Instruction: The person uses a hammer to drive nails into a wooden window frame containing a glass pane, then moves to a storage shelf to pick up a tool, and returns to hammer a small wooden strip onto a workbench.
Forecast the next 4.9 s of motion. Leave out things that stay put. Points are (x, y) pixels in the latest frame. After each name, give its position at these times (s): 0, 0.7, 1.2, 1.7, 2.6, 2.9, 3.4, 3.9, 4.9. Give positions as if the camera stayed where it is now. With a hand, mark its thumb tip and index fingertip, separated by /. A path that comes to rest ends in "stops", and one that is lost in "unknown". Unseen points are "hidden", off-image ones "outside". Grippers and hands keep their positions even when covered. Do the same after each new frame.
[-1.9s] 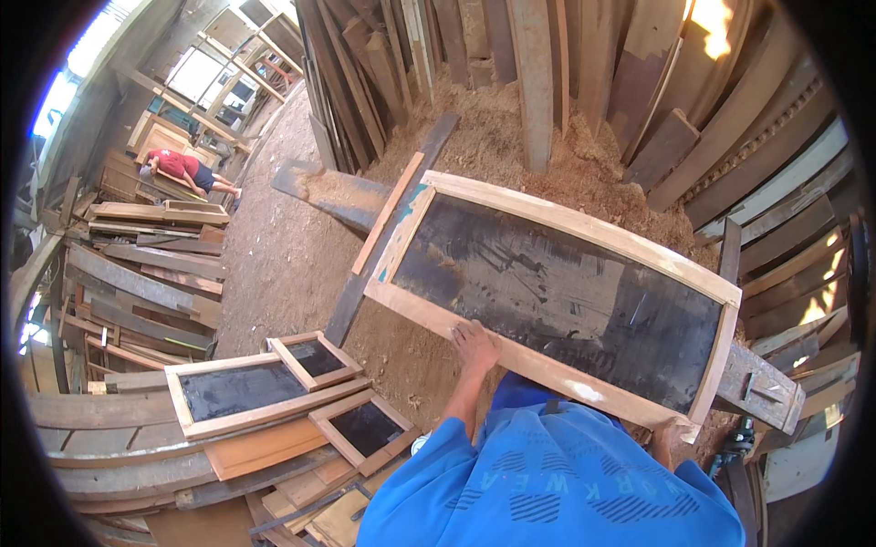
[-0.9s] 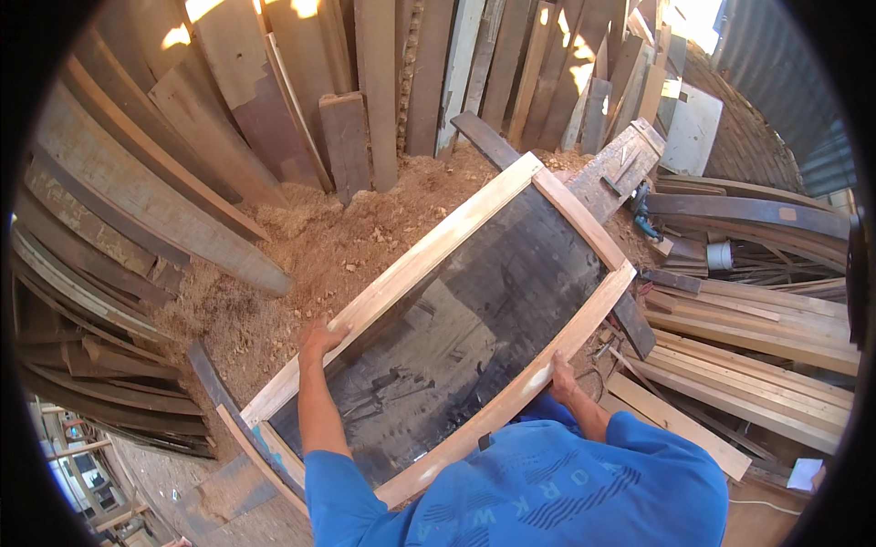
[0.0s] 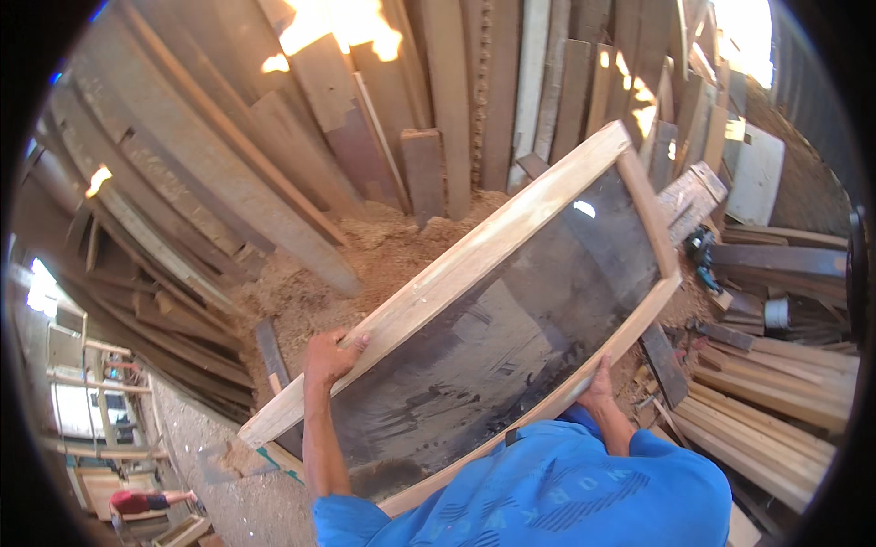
wooden window frame with glass pane: (479, 335) (409, 279) (276, 355) (305, 284) (338, 369) (395, 380) (422, 393) (434, 396) (429, 392)
left hand: (369, 338)/(349, 336) (282, 489)/(293, 459) (305, 538)/(295, 483) (364, 460)/(367, 408) (429, 446)/(433, 417) (480, 446)/(495, 426) (507, 440)/(523, 425) (528, 433)/(541, 420) (435, 461)/(439, 471)
right hand: (610, 354)/(583, 351) (683, 203)/(641, 177) (682, 117)/(627, 112) unknown

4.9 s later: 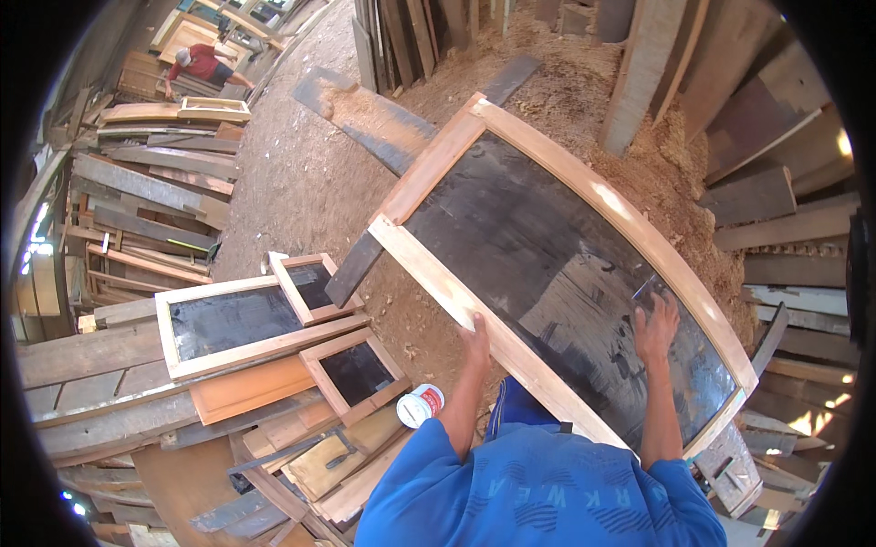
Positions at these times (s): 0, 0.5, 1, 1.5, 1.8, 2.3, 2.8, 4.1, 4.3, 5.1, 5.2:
wooden window frame with glass pane: (558, 280) (575, 286) (597, 299) (596, 302) (603, 301) (609, 300) (638, 333) (677, 398) (679, 397) (692, 403) (687, 409)
long dark wooden plank: (766, 342) (766, 342) (766, 342) (703, 425) (699, 440) (688, 445) (693, 436) (692, 423) (689, 414) stops
left hand: (478, 313)/(463, 317) (443, 299)/(444, 302) (439, 288)/(440, 291) (449, 299)/(462, 304) (455, 292)/(467, 301) (462, 283)/(482, 287) (582, 389)/(575, 395) (636, 465)/(668, 446) (635, 460)/(665, 441) (656, 459)/(678, 444) (656, 458)/(677, 443)
right hand: (642, 311)/(659, 293) (699, 451)/(700, 463) (687, 434)/(687, 449) (629, 483)/(626, 491) (632, 490)/(634, 500) (618, 509)/(611, 511) (612, 506)/(602, 503) (639, 482)/(642, 478) (631, 479)/(636, 472) (718, 472)/(723, 468) (712, 472)/(717, 472)

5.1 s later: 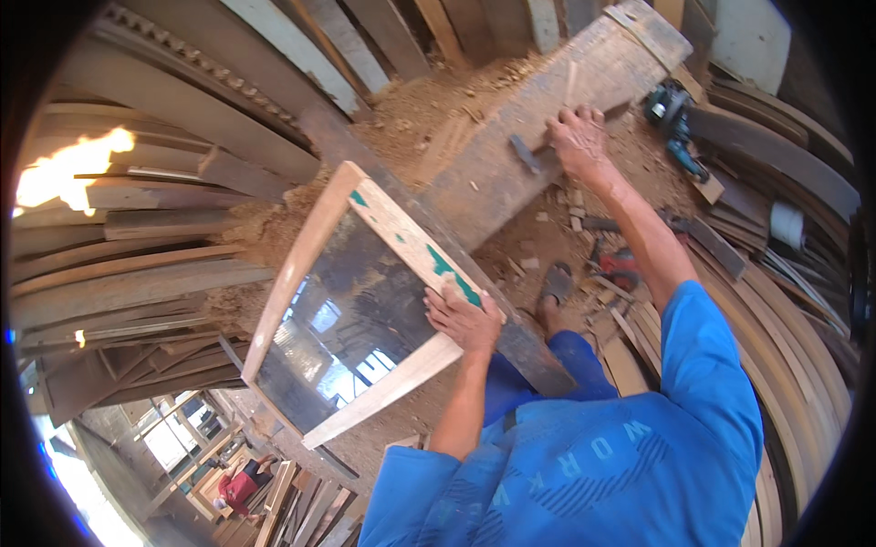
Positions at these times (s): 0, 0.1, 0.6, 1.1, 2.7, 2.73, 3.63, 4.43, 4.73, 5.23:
wooden window frame with glass pane: (353, 312) (360, 314) (362, 315) (362, 313) (336, 303) (337, 302) (362, 300) (357, 298) (356, 298) (363, 301)
small wooden-handled hammer: (545, 145) (552, 145) (569, 158) (563, 159) hidden hidden hidden hidden hidden hidden
thin wooden stick: hidden hidden hidden hidden hidden hidden (517, 188) (446, 182) (445, 182) (442, 204)
left hand: (481, 295)/(442, 283) (480, 295)/(442, 284) (484, 291)/(442, 281) (486, 292)/(444, 278) (493, 313)/(440, 296) (493, 315)/(440, 297) (485, 303)/(442, 286) (490, 302)/(446, 285) (483, 296)/(441, 280) (441, 200)/(444, 193)
right hand: (557, 140)/(554, 128) (558, 152)/(561, 139) (569, 216)/(579, 203) (564, 225)/(568, 220) (507, 252)/(509, 249) (510, 253)/(512, 250) (562, 186)/(560, 181) (480, 158)/(473, 154) (476, 155)/(470, 151) (489, 205)/(485, 198)

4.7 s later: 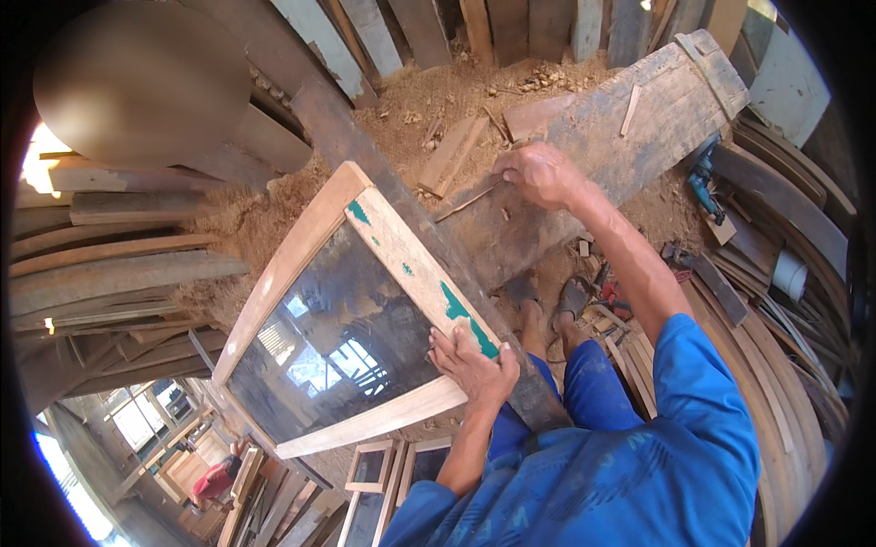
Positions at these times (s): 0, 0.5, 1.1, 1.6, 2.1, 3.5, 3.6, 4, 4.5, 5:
thin wooden stick: (469, 201) (468, 232) (560, 253) (540, 267) (413, 279) (448, 310) (442, 316) hidden hidden hidden
wide chisel with dark handle: hidden hidden hidden hidden hidden (606, 274) (606, 274) (606, 274) (607, 270) (607, 338)
left hand: (497, 341)/(454, 321) (469, 229)/(471, 218) (515, 244)/(508, 231) (491, 255)/(486, 245) (426, 289)/(427, 281) (453, 313)/(443, 304) (447, 315)/(438, 307) (410, 329)/(396, 325) (401, 335)/(385, 332) (445, 315)/(436, 306)
right hand: (512, 174)/(504, 167) (525, 241)/(519, 231) (602, 273)/(591, 265) (593, 279)/(575, 276) (584, 218)/(586, 213) (618, 303)/(621, 301) (618, 285)/(623, 281) (613, 246)/(616, 243) (597, 274)/(600, 277) (594, 334)/(592, 334)

